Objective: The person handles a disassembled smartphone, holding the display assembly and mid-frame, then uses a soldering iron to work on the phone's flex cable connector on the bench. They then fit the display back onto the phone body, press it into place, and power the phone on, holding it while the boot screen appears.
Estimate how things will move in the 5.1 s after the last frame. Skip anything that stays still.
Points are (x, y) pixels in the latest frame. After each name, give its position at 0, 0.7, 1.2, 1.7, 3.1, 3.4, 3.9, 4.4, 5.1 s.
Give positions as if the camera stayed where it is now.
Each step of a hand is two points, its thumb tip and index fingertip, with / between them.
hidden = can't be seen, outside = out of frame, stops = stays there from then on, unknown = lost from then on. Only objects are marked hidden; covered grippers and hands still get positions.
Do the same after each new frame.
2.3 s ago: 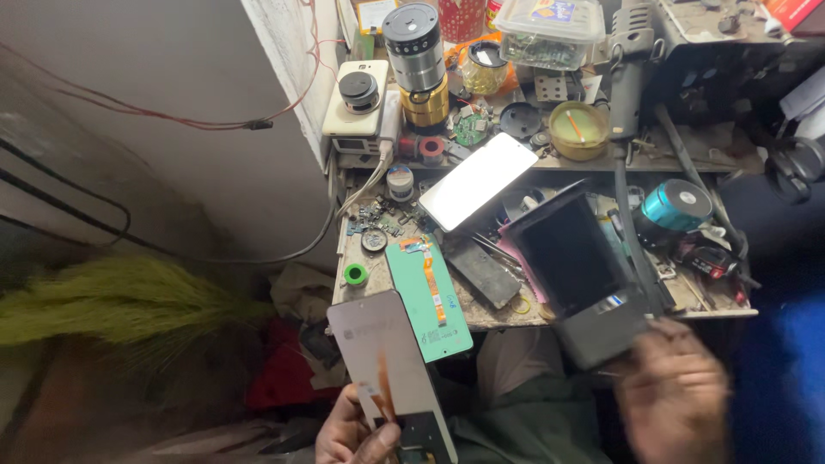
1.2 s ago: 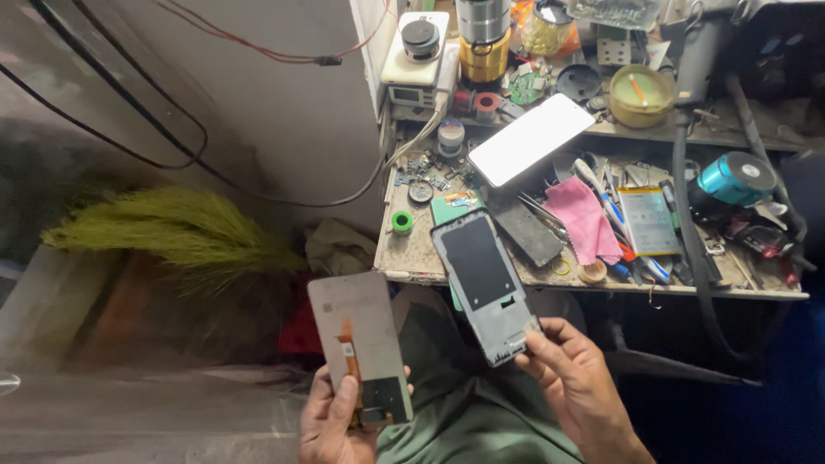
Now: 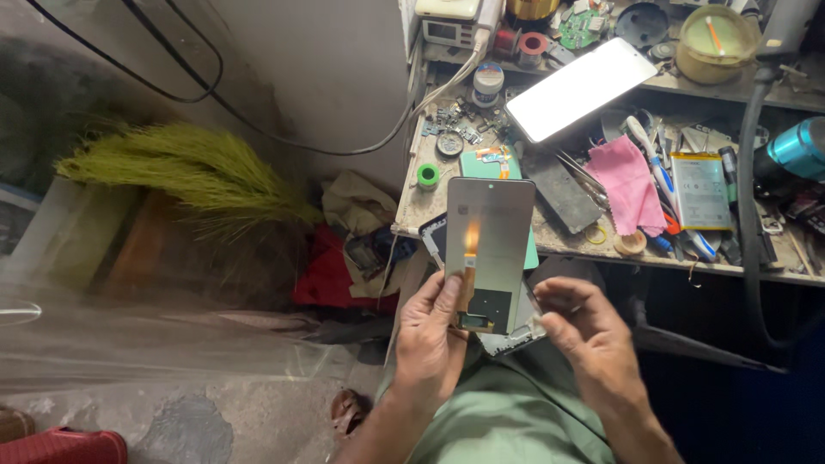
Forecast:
grey display assembly with orange flex cable: (487, 255) (678, 294) (598, 313) (580, 295) (567, 339) (514, 338) (513, 324) (521, 309) (483, 318)
phone mid-frame body: (480, 284) (437, 298) (422, 304) (436, 308) (440, 343) (416, 336) (444, 323) (455, 319) (441, 320)
left hand: (451, 281)/(469, 271) (439, 315)/(374, 253) (426, 323)/(397, 268) (413, 321)/(409, 267) (442, 421)/(356, 316) (409, 411)/(335, 312) (457, 396)/(352, 280) (465, 344)/(389, 244) (455, 354)/(375, 251)
right hand: (548, 319)/(548, 289) (689, 324)/(648, 272) (606, 322)/(546, 297) (579, 346)/(543, 276) (532, 455)/(549, 302) (516, 443)/(513, 328) (535, 428)/(506, 316) (555, 356)/(503, 298) (503, 381)/(485, 308)

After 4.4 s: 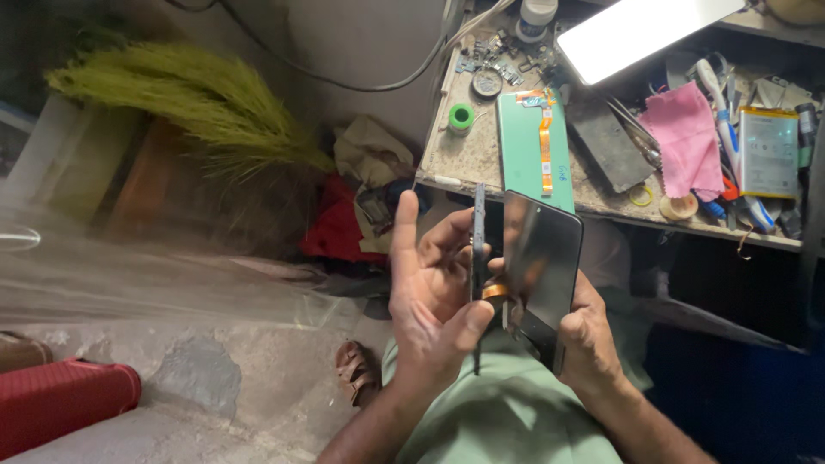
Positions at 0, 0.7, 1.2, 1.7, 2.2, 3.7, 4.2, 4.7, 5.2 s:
grey display assembly with orange flex cable: (541, 273) (501, 280) (518, 278) (565, 257) (687, 278) (484, 312) (381, 277) (346, 261) (368, 274)
phone mid-frame body: (478, 277) (462, 278) (467, 268) (459, 285) (560, 226) (537, 168) stops
left hand: (486, 304)/(408, 196) (471, 314)/(392, 202) (485, 317)/(411, 206) (435, 288)/(434, 200) (556, 279)/(498, 162) (442, 270)/(492, 240) (341, 268)/(394, 223) (340, 240)/(385, 250) (342, 262)/(388, 232)
right hand: (576, 323)/(521, 261) (517, 344)/(503, 270) (522, 335)/(513, 257) (571, 318)/(558, 253) (773, 296)/(664, 243) (536, 294)/(488, 298) (641, 275)/(625, 265) (739, 228)/(793, 195) (675, 143)/(719, 61)

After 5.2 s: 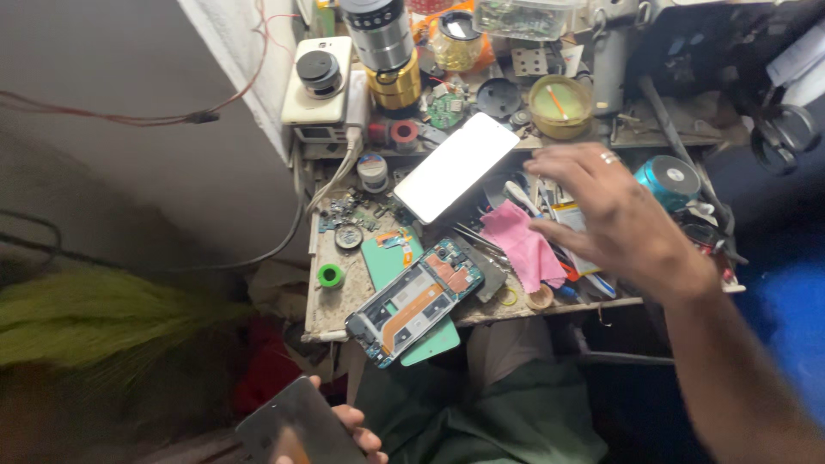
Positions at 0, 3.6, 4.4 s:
pink cloth: (522, 245) (522, 245) (651, 142)
left hand: (273, 427)/(313, 379) (304, 398)/(356, 405) (289, 400)/(346, 420)
right hand: (532, 229)/(533, 167) (608, 20)/outside (672, 155)/(681, 154)

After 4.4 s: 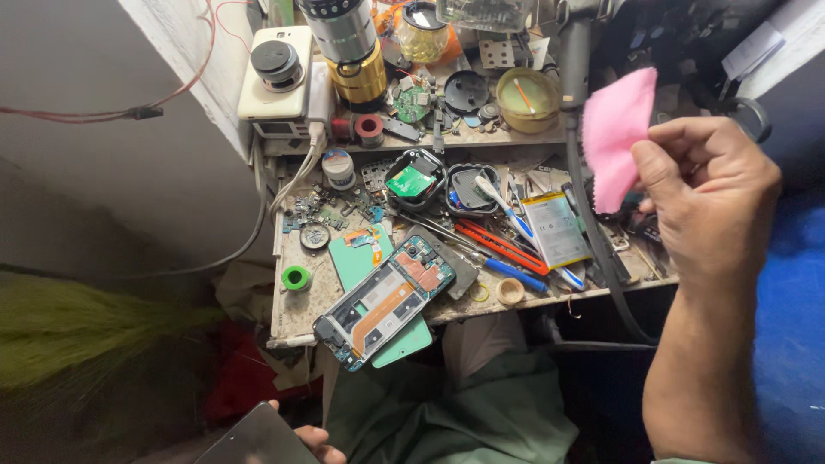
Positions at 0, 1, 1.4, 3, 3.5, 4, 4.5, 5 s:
grey display assembly with orange flex cable: (262, 442) (281, 444) (276, 415) hidden hidden (272, 428) (268, 433) (268, 439)
pink cloth: (616, 135) (519, 210) (498, 196) (541, 215) (541, 215) (546, 209) (568, 198) (582, 184)
yellow-edged phone battery: (557, 229) (557, 229) (549, 216) (564, 229) (564, 229) (558, 245) (573, 228) (583, 216)
left hand: (263, 406)/(323, 423) (264, 441)/(309, 395) (278, 388)/(330, 404) unknown
right hand: (636, 147)/(645, 146) (634, 195)/(628, 188) (531, 218)/(539, 209) (543, 265)/(544, 254) (533, 302)/(532, 283) (543, 266)/(569, 228) (570, 247)/(582, 222) (591, 226)/(598, 200)

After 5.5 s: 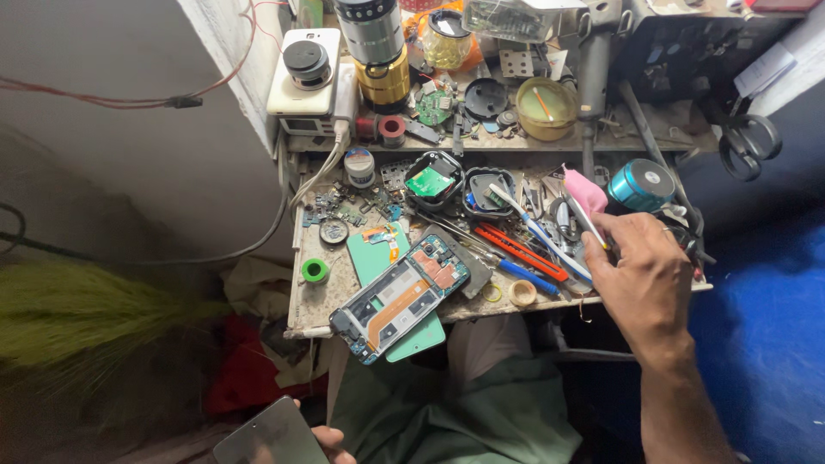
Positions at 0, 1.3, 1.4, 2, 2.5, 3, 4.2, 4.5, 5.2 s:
grey display assembly with orange flex cable: (273, 438) (273, 441) (274, 440) (283, 443) (287, 450) (292, 452) (340, 453) stops
pink cloth: (584, 192) (572, 168) (573, 169) (556, 194) stops
yellow-edged phone battery: (588, 223) (568, 184) (568, 189) (565, 227) stops
left hand: (255, 416)/(310, 400) (252, 419)/(308, 393) (253, 421)/(308, 393) (245, 434)/(302, 401) outside/(304, 397) outside/(337, 402) (342, 462)/(363, 412) stops
right hand: (589, 238)/(598, 219) (555, 215)/(557, 206) (559, 212)/(558, 204) (566, 187)/(571, 185) (573, 192)/(576, 189) (557, 193)/(568, 190) (521, 191)/(529, 181) (437, 225)/(432, 215) (439, 219)/(440, 216)

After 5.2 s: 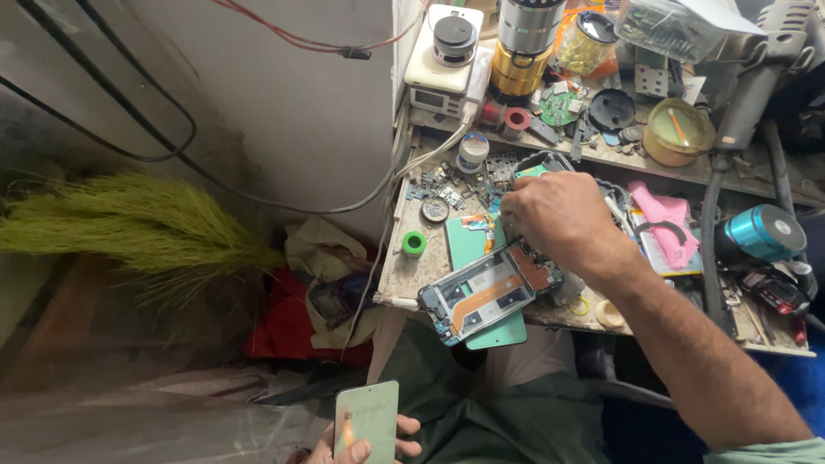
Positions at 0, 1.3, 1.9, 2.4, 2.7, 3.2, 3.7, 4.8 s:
grey display assembly with orange flex cable: (366, 427) (456, 422) (509, 442) (509, 442) (509, 442) (509, 442) (509, 442) hidden
small whitish square piece: hidden (600, 302) (543, 386) (536, 395) (523, 390) (533, 383) (568, 431) (517, 391)
left hand: (366, 438)/(384, 392) (489, 422)/(487, 430) (522, 409)/(522, 381) (525, 408)/(524, 397) (513, 403)/(511, 395) (506, 401)/(509, 399) outside/(537, 434) (516, 431)/(504, 397)
right hand: (513, 222)/(513, 219) (615, 316)/(597, 310) (555, 400)/(539, 395) (539, 407)/(525, 399) (532, 401)/(519, 398) (539, 391)/(532, 389) (570, 436)/(558, 427) (533, 406)/(519, 405)

